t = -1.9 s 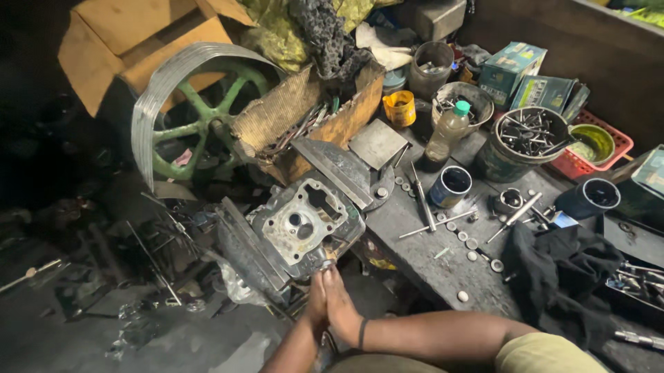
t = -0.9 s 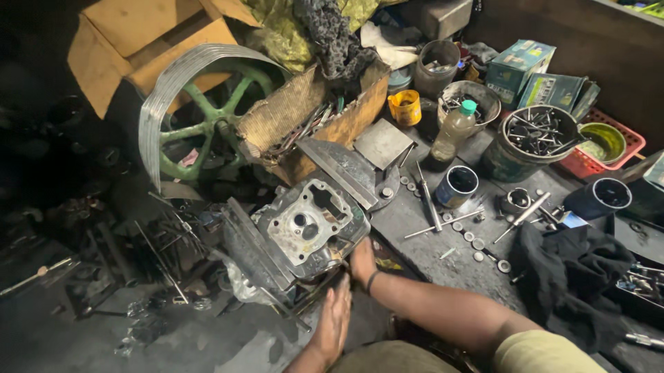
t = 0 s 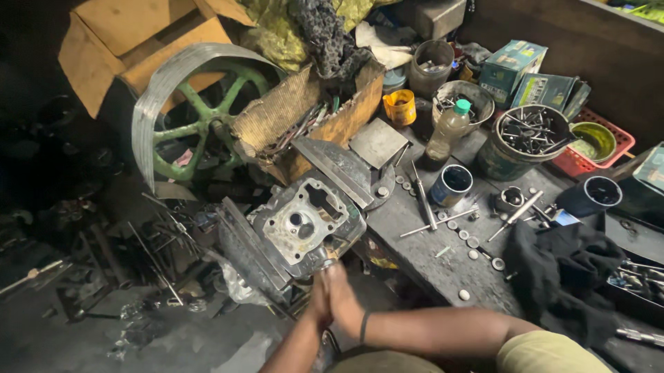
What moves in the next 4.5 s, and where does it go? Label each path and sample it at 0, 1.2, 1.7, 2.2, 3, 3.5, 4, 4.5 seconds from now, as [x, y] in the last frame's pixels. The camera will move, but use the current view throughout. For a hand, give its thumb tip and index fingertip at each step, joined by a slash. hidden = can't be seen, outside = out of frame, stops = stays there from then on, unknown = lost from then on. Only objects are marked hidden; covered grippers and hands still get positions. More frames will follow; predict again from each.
left hand: [336, 275]/[339, 264] [321, 270]/[339, 267] [324, 275]/[338, 266] [324, 275]/[340, 267] [321, 277]/[334, 268] [338, 282]/[336, 266] [326, 276]/[341, 270] [323, 277]/[341, 268]
right hand: [338, 255]/[331, 249] [338, 253]/[332, 245] [339, 247]/[330, 242] [346, 239]/[337, 234] [347, 238]/[337, 235] [338, 251]/[330, 246] [336, 251]/[330, 244] [343, 243]/[333, 240]

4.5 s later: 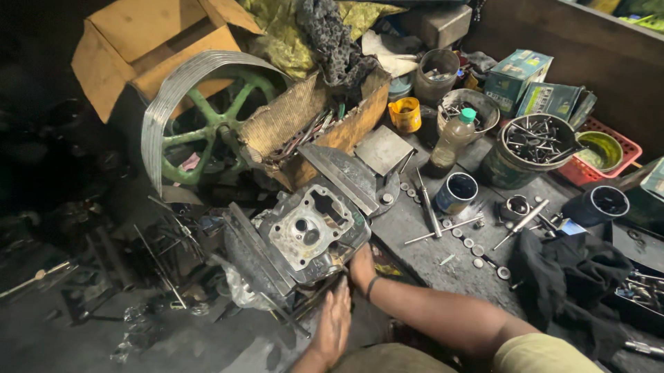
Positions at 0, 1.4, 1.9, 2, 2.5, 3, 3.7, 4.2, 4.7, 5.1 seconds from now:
right hand: [346, 249]/[337, 246] [343, 260]/[338, 251] [350, 246]/[340, 249] [350, 250]/[341, 245] [344, 263]/[331, 255] [346, 255]/[334, 252] [342, 262]/[336, 252] [350, 248]/[337, 248] [342, 255]/[337, 245] [346, 254]/[336, 250]

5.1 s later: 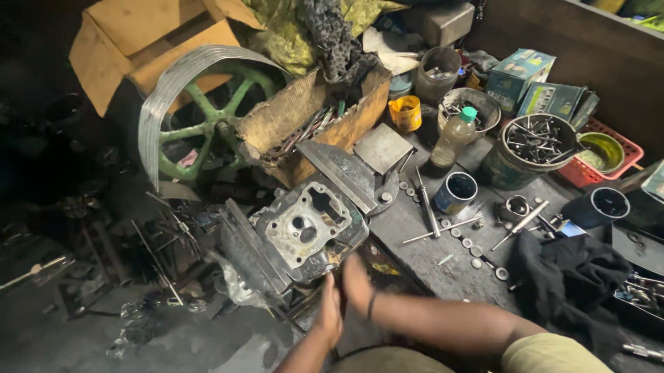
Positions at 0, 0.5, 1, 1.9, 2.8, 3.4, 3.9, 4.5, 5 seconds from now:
thin valve lapping rod: [339, 280] [343, 275] [346, 271] [344, 277] [347, 272] [349, 269] [343, 279] stops

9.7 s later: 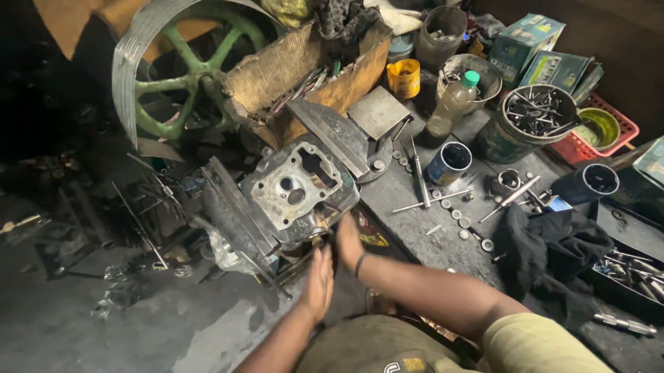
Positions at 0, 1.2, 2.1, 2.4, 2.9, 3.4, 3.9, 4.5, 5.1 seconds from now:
thin valve lapping rod: [333, 247] [322, 259] hidden hidden hidden [332, 241] [324, 260] [323, 244] [321, 243]
left hand: [316, 251]/[325, 242] [308, 249]/[331, 243] [310, 247]/[327, 246] [328, 252]/[330, 248] [318, 252]/[331, 246] [312, 253]/[331, 244] [310, 249]/[334, 250] [294, 268]/[274, 244] [298, 243]/[269, 212]
right hand: [340, 219]/[329, 219] [332, 228]/[327, 220] [330, 232]/[323, 229] [332, 232]/[327, 224] [328, 230]/[322, 224] [327, 224]/[323, 216] [334, 227]/[329, 219] [324, 246]/[321, 252] [317, 243]/[324, 254]

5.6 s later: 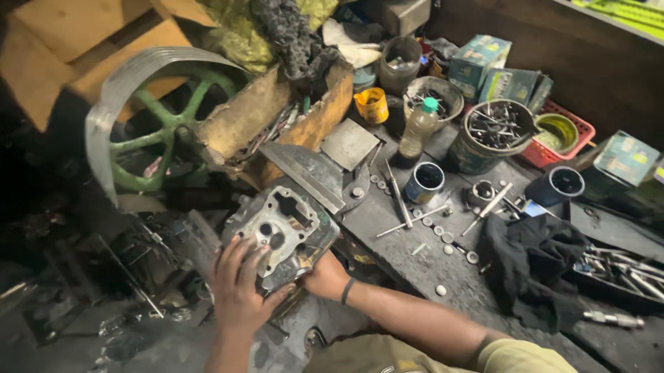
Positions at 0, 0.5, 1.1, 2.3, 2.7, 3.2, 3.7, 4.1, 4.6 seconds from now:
black cloth rag: [531, 267] [531, 267] [531, 267] [531, 267] [531, 267] [531, 267] [531, 267] [531, 267] [562, 232]
steel engine valve: [276, 240] [276, 240] [276, 240] [279, 235] [271, 237] [285, 259] [301, 284] [302, 290] [315, 295]
thin valve lapping rod: [345, 289] [377, 305] hidden hidden hidden hidden hidden hidden hidden
left hand: [294, 285]/[264, 250] [288, 292]/[259, 256] [276, 312]/[279, 295] [274, 275]/[288, 263] [272, 271]/[288, 259] [272, 272]/[290, 259] [306, 295]/[298, 275] [299, 287]/[292, 278] [310, 291]/[306, 282]
right hand: [302, 279]/[290, 259] [364, 297]/[379, 298] [426, 243]/[440, 215] [287, 231]/[276, 202] [291, 243]/[288, 226] [251, 188]/[242, 181] [329, 257]/[315, 254] [436, 246]/[451, 225] [609, 223]/[593, 219]

